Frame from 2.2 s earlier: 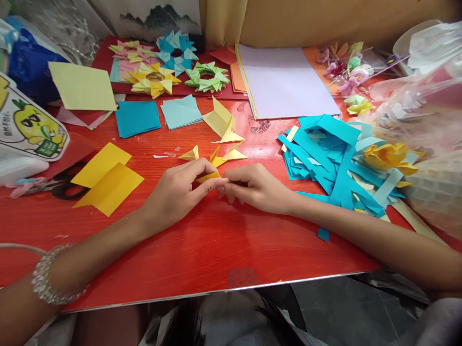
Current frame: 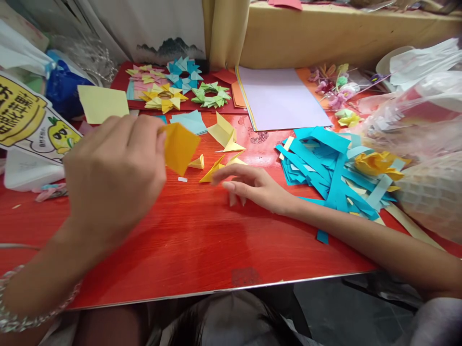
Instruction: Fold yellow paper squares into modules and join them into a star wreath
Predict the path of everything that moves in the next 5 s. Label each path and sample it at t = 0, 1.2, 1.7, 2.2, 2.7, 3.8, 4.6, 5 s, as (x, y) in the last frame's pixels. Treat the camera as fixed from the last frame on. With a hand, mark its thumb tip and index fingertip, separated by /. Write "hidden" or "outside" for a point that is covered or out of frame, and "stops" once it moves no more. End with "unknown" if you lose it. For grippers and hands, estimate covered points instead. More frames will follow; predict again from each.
small folded yellow paper module: (211, 174) (221, 163) (221, 163) (221, 163) (221, 163) hidden hidden hidden
creased yellow paper square: (180, 147) (228, 189) (230, 190) (230, 190) (236, 192) (229, 181) (222, 193) (218, 189)
left hand: (159, 153)/(161, 151) (208, 192)/(230, 191) (214, 192)/(226, 188) (215, 194)/(226, 185) (222, 199)/(230, 192) (223, 179)/(211, 189) (220, 174)/(217, 183) (222, 174)/(215, 183)
right hand: (222, 189)/(212, 184) (228, 168)/(219, 172) (230, 168)/(227, 177) (229, 167)/(226, 175) (229, 172)/(228, 175) (225, 178)/(223, 177) (230, 176)/(224, 179) (226, 180)/(215, 178)

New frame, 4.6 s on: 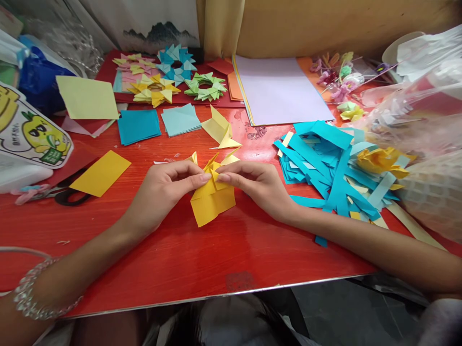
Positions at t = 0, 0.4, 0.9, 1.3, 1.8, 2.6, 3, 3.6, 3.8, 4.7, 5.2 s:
creased yellow paper square: (213, 196) (209, 191) (208, 192) (207, 193) (208, 197) (210, 197) (212, 201) (210, 195) (215, 171) (219, 171) (219, 173)
left hand: (211, 175)/(209, 184) (213, 175)/(207, 183) (211, 174)/(203, 183) (210, 173)/(201, 182) (211, 173)/(207, 183) (212, 176)/(211, 183) (212, 175)/(210, 186) (206, 167)/(203, 176) (195, 155)/(195, 165) (212, 173)/(208, 182) (213, 176)/(208, 185)
right hand: (222, 177)/(217, 179) (217, 181)/(206, 179) (216, 182)/(211, 186) (212, 185)/(219, 197) (210, 188)/(225, 198) (213, 181)/(227, 193) (210, 186)/(227, 196) (213, 184)/(224, 186) (227, 160)/(222, 159) (216, 184)/(216, 162) (217, 185)/(214, 165)

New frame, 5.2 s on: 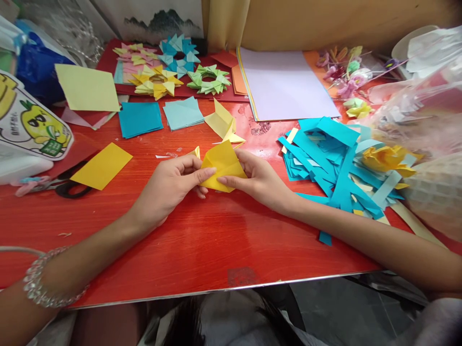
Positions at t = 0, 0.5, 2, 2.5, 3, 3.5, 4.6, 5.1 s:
creased yellow paper square: (222, 167) (229, 170) (211, 190) (212, 191) (211, 194) (209, 192) (212, 196) (213, 197)
left hand: (217, 170)/(211, 179) (220, 173)/(211, 184) (217, 171)/(211, 164) (216, 172)/(212, 170) (214, 169)/(216, 173) (210, 165)/(213, 175) stops
right hand: (220, 180)/(217, 159) (220, 171)/(220, 166) (216, 180)/(219, 180) (215, 181)/(222, 186) (217, 179)/(222, 187) (216, 178)/(227, 189) (211, 190)/(236, 193) (213, 188)/(244, 187)

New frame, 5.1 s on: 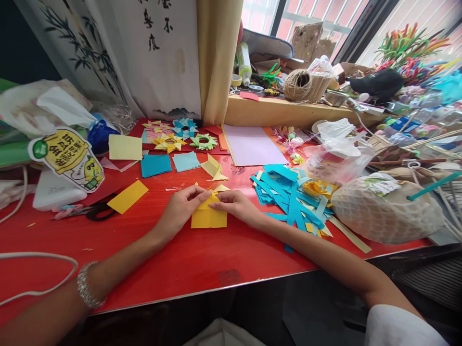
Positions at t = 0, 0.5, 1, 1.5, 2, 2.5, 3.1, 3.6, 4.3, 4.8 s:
creased yellow paper square: (209, 212) (210, 215) (218, 202) (218, 198) (218, 200) (211, 205) (213, 210) (213, 213) (214, 217) (215, 220)
left hand: (211, 194)/(210, 199) (212, 194)/(212, 201) (208, 190)/(205, 196) (210, 192)/(208, 196) (209, 192)/(206, 200) (208, 192)/(208, 196) (215, 199)/(211, 203) (215, 201)/(210, 203) (216, 211)/(205, 215) (216, 209)/(212, 210)
right hand: (209, 205)/(229, 206) (208, 209)/(226, 211) (217, 191)/(225, 198) (224, 185)/(218, 185) (223, 193)/(215, 190) (216, 197)/(210, 195) (213, 204)/(209, 202) (212, 205)/(212, 207) (212, 208)/(215, 212) (211, 209)/(221, 215)

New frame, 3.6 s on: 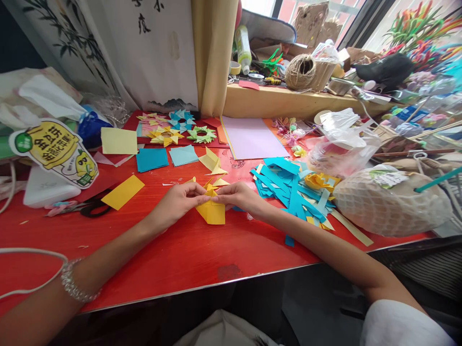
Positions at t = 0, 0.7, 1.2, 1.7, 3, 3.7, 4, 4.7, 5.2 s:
creased yellow paper square: (212, 208) (212, 212) (213, 215) (213, 218) (221, 190) (211, 186) (212, 184) (213, 194) (216, 195)
left hand: (213, 196)/(208, 198) (214, 206)/(204, 210) (215, 204)/(211, 205) (214, 196)/(209, 204) (212, 193)/(206, 198) (210, 189)/(202, 196) (207, 186)/(206, 194) (205, 183)/(206, 177) (207, 187)/(210, 180)
right hand: (210, 200)/(211, 202) (211, 203)/(214, 207) (209, 204)/(219, 210) (207, 211)/(217, 213) (216, 188)/(219, 192) (216, 185)/(211, 187) (220, 182)/(215, 185) (218, 186)/(213, 188) (224, 182)/(215, 179)

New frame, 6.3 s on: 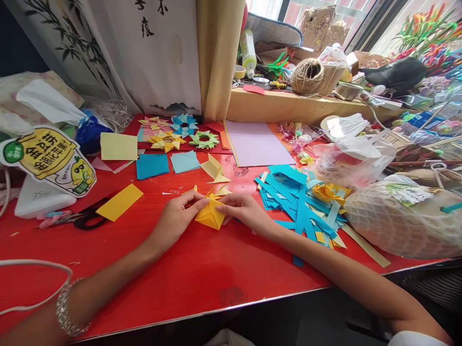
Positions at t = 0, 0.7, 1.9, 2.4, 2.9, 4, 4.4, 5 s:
creased yellow paper square: (212, 211) (216, 203) (213, 206) (208, 201) (208, 206) (214, 205) stops
left hand: (210, 199)/(209, 206) (212, 202)/(206, 195) (207, 202)/(209, 204) (204, 197)/(200, 188) (206, 202)/(210, 189) (216, 210)/(217, 193) (215, 207)/(214, 208) (214, 206)/(208, 220)
right hand: (215, 207)/(214, 210) (220, 197)/(218, 206) (223, 202)/(218, 203) (221, 196)/(216, 198) (211, 216)/(211, 221) (216, 204)/(217, 207) stops

